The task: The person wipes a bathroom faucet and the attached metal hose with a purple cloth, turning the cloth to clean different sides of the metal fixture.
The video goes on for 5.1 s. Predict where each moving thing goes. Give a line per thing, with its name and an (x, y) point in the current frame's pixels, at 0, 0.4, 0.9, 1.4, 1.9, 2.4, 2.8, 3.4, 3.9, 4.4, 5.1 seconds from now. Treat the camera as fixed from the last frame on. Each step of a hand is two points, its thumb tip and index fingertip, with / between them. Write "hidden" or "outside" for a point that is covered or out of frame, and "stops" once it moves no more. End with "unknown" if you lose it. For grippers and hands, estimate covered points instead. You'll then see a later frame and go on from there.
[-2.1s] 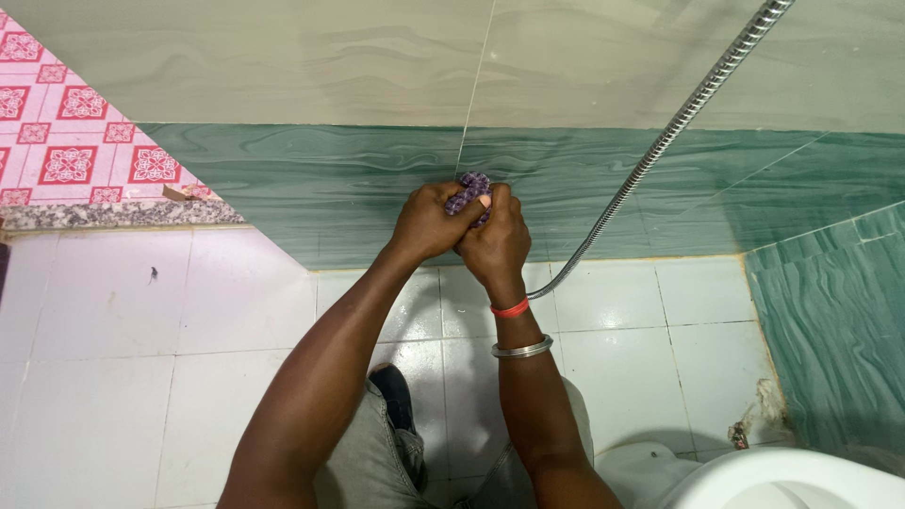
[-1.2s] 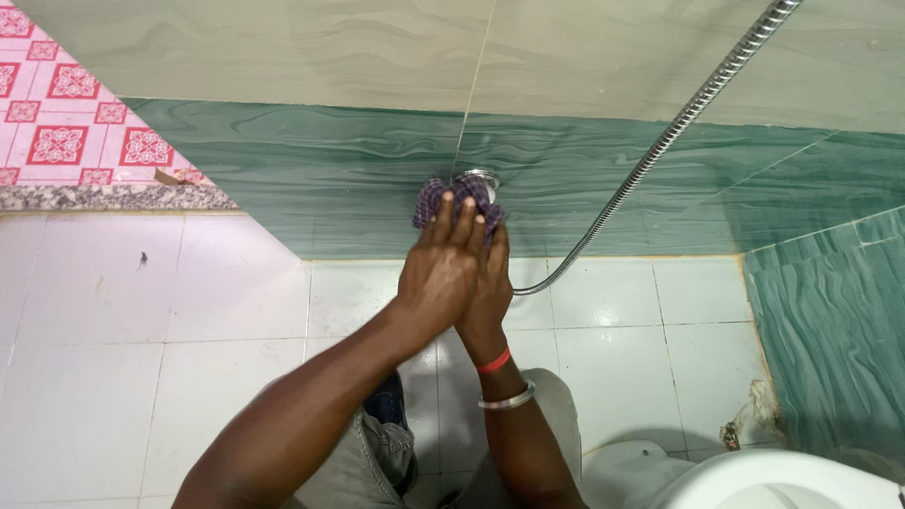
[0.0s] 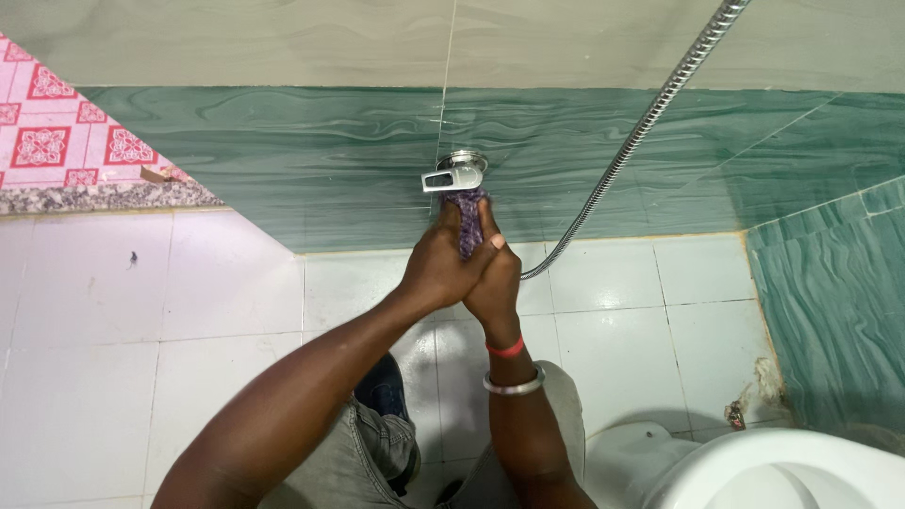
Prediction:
purple checked cloth: (468, 221) (468, 218) (471, 211) (467, 215) (468, 219) (464, 219) (467, 216) (470, 246) (471, 237) (466, 240) (462, 249)
left hand: (503, 238)/(468, 196) (491, 234)/(469, 210) (484, 239)/(466, 209) (482, 227)/(461, 206) (479, 231)/(453, 205) (483, 234)/(451, 187) (488, 228)/(466, 205) (483, 245)/(472, 263) (478, 248)/(478, 247) (464, 237)/(475, 248) (467, 235)/(469, 261)
right hand: (458, 242)/(484, 202) (448, 238)/(471, 189) (464, 242)/(482, 196) (459, 237)/(481, 193) (462, 245)/(487, 197) (455, 242)/(483, 191) (457, 235)/(489, 195) (455, 270)/(487, 219) (454, 282)/(485, 221) (447, 285)/(467, 235) (447, 283)/(466, 229)

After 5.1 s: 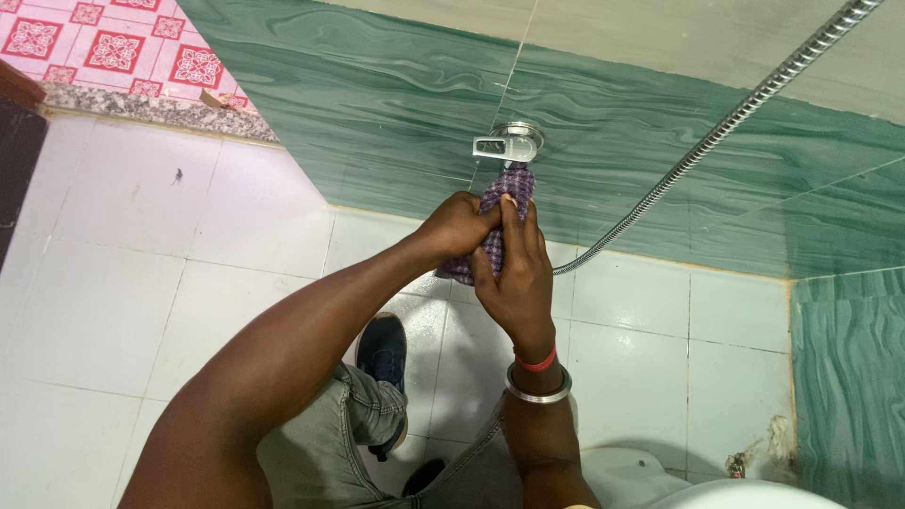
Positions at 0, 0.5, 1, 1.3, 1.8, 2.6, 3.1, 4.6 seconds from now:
purple checked cloth: (498, 219) (501, 225) (479, 269) (509, 237) (526, 160) (513, 188) (516, 190) (489, 188)
left hand: (506, 207)/(502, 235) (503, 211)/(486, 210) (497, 265)/(499, 237) (506, 231)/(488, 206) (500, 171)/(511, 114) (544, 171)/(514, 137) (516, 171)/(523, 152) (484, 147)/(474, 159)
right hand: (477, 249)/(508, 196) (524, 225)/(533, 211) (506, 242)/(507, 223) (546, 229)/(545, 222) (495, 242)/(571, 181) (466, 230)/(562, 182) (451, 297)/(463, 277) (469, 298)/(484, 292)

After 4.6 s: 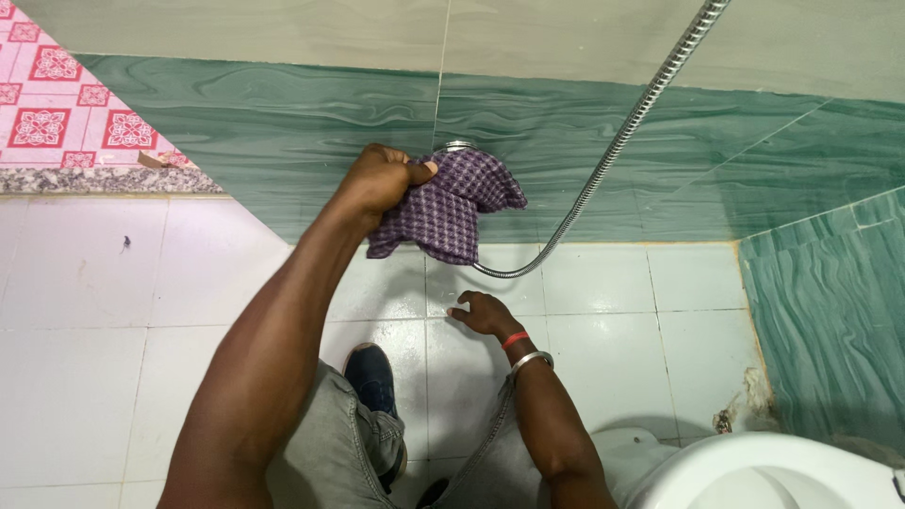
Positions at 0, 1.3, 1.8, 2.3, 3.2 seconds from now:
purple checked cloth: (445, 205) (462, 205) (441, 200) (441, 327) (477, 202)
left hand: (434, 168)/(427, 181) (467, 185)/(429, 173) (412, 176)/(392, 176) (464, 329)/(450, 320) (429, 202)/(426, 198)
right hand: (448, 313)/(462, 304) (447, 317)/(459, 305) (447, 314)/(460, 304) (450, 307)/(449, 296) (494, 197)/(495, 177)

